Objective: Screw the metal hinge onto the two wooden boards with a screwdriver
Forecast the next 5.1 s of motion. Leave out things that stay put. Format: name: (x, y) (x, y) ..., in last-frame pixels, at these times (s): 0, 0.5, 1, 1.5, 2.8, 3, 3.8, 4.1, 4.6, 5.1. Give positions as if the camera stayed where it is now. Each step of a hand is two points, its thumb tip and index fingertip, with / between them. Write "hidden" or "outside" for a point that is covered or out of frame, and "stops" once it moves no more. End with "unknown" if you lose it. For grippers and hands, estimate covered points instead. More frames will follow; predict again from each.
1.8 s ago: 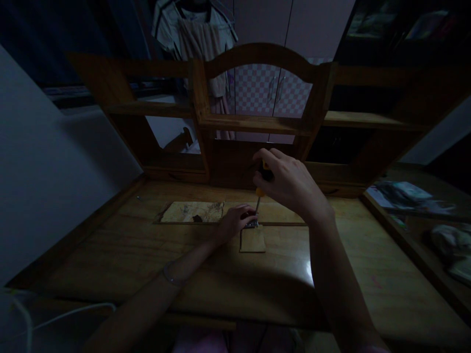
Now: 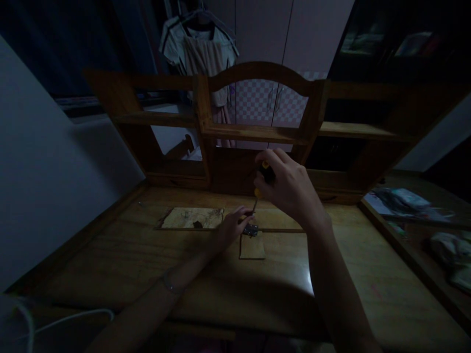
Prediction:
yellow and black screwdriver: (260, 187) (296, 169) (281, 187) (259, 195) (274, 194) (274, 196) (262, 201) stops
left hand: (253, 217)/(254, 214) (182, 192)/(183, 190) (170, 202)/(165, 202) (246, 231)/(245, 227) (258, 241)/(261, 239) (257, 240)/(260, 237) (255, 240)/(260, 238) (252, 239)/(262, 237) (252, 240)/(264, 238) (255, 237)/(260, 234)
right hand: (262, 174)/(256, 165) (310, 150)/(305, 139) (287, 168)/(283, 162) (262, 182)/(255, 177) (278, 178)/(274, 173) (277, 180)/(275, 176) (262, 186)/(261, 184) stops

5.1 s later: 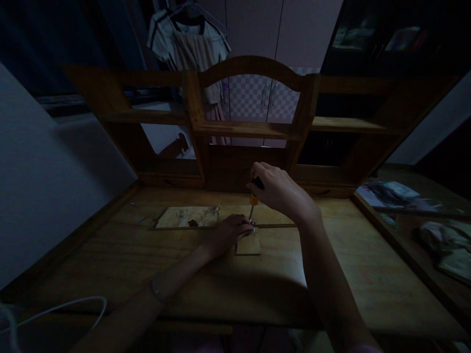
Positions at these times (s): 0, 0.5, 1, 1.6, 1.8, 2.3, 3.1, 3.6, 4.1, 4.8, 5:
yellow and black screwdriver: (255, 197) (268, 193) (267, 195) (273, 191) (269, 189) (263, 189) (260, 224) (260, 225) (260, 228) (259, 233) (259, 234)
small metal hinge: (251, 226) (252, 224) (250, 225) (233, 211) (230, 207) (224, 193) hidden hidden hidden (242, 224) (241, 225)
left hand: (251, 233)/(256, 230) (251, 227)/(253, 226) (251, 225)/(250, 225) (233, 205)/(232, 207) (227, 201)/(228, 203) (222, 197)/(222, 197) (246, 222)/(247, 223) (242, 220)/(245, 224) (241, 215)/(241, 222) (241, 221)/(242, 221) (242, 223)/(243, 223)
right hand: (254, 183)/(252, 181) (269, 176)/(270, 174) (267, 181)/(268, 175) (274, 176)/(276, 173) (270, 177)/(272, 173) (250, 164)/(252, 171) (249, 229)/(245, 217) (248, 230)/(246, 218) (245, 231)/(243, 222) (252, 234)/(245, 227) (252, 237)/(247, 229)

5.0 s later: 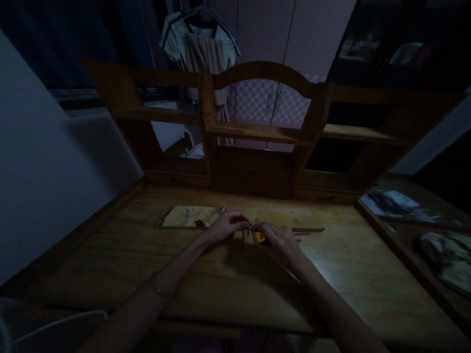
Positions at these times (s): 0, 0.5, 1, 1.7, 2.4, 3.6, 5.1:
left hand: (251, 225)/(251, 225) (252, 223)/(249, 227) (248, 226)/(246, 223) (249, 226)/(247, 224) (247, 220)/(246, 219) (250, 224)/(247, 221) (180, 200)/(177, 197)
right hand: (260, 240)/(255, 232) (257, 241)/(249, 231) (252, 238)/(250, 230) (255, 237)/(249, 235) (260, 232)/(252, 225) (261, 233)/(253, 228) (266, 231)/(256, 227)

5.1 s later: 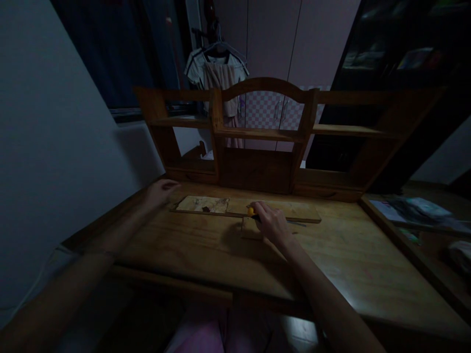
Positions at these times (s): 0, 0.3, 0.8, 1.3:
yellow and black screwdriver: (264, 216) (272, 212) (265, 215) (288, 237)
left hand: (192, 187)/(189, 186) (255, 216)/(257, 202) (255, 207)/(258, 205) (250, 201)/(252, 202)
right hand: (261, 214)/(252, 209) (266, 211)/(259, 204) (264, 212)/(254, 202) (288, 244)/(281, 240)

